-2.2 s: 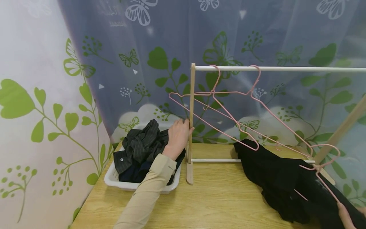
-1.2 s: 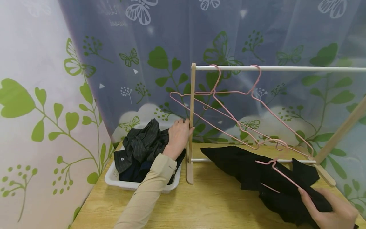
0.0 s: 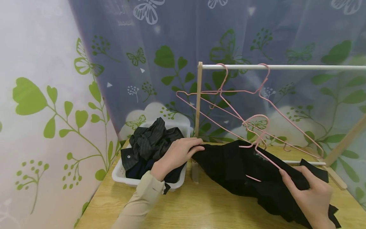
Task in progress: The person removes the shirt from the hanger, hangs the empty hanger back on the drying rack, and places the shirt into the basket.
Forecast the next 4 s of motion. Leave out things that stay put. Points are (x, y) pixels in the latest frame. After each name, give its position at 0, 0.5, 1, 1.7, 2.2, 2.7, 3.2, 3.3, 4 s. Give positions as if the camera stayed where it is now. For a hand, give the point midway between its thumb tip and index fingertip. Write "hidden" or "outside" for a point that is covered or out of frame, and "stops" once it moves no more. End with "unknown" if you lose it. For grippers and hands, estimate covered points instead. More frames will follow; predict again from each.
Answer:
black collared shirt: (254, 178) (235, 175) (226, 177) (214, 178) (214, 180) (213, 183) (216, 184) stops
pink wire hanger: (255, 164) (234, 150) (224, 151) (208, 149) (204, 152) (200, 152) (196, 152) (196, 153) (197, 154)
left hand: (203, 147) (186, 142) (174, 146) (163, 147) (178, 146) (187, 145) (184, 146) (185, 147) (186, 151)
right hand: (280, 166) (282, 162) (268, 163) (249, 154) (247, 157) (248, 156) (259, 145) (250, 148) (257, 153)

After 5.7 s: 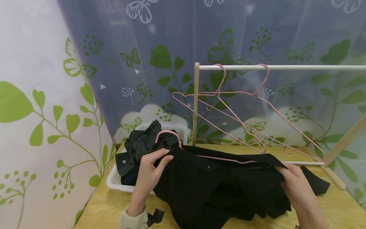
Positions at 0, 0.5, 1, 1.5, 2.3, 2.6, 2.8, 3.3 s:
black collared shirt: (216, 188) (216, 189) (210, 196) (209, 196) (211, 201) stops
pink wire hanger: (186, 160) (183, 160) (189, 167) (188, 160) (204, 174) (209, 175) (215, 170) (241, 164)
left hand: (174, 153) (173, 153) (177, 152) (175, 149) (188, 158) (191, 158) (191, 158) (185, 157)

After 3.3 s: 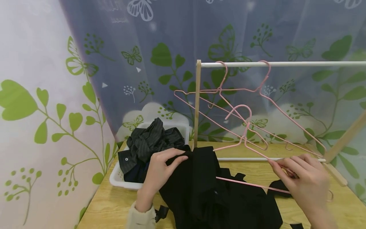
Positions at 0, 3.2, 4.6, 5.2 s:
black collared shirt: (213, 197) (215, 194) (231, 201) (232, 202)
pink wire hanger: (242, 160) hidden (312, 110) (312, 110)
left hand: (187, 154) (182, 152) (220, 170) (217, 184)

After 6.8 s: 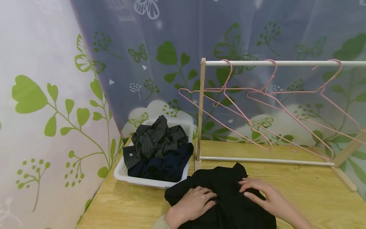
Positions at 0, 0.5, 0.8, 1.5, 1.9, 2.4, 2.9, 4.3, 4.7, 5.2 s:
black collared shirt: (224, 199) (221, 199) (218, 200) (219, 200) (221, 200) (220, 200) (221, 206) (163, 141) (155, 155) (155, 157)
left hand: (216, 196) (210, 186) (200, 181) (191, 174) (218, 180) (212, 192) (210, 193) (149, 123) (140, 146) (141, 156)
right hand: (240, 188) (226, 196) (225, 194) (226, 193) (227, 192) (224, 192) (224, 198) (172, 133) (159, 154) (158, 163)

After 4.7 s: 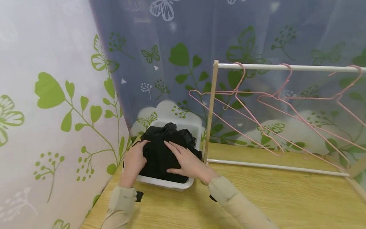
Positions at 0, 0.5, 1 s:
left hand: (148, 145) (149, 155) (147, 156)
right hand: (167, 154) (166, 163) (169, 164)

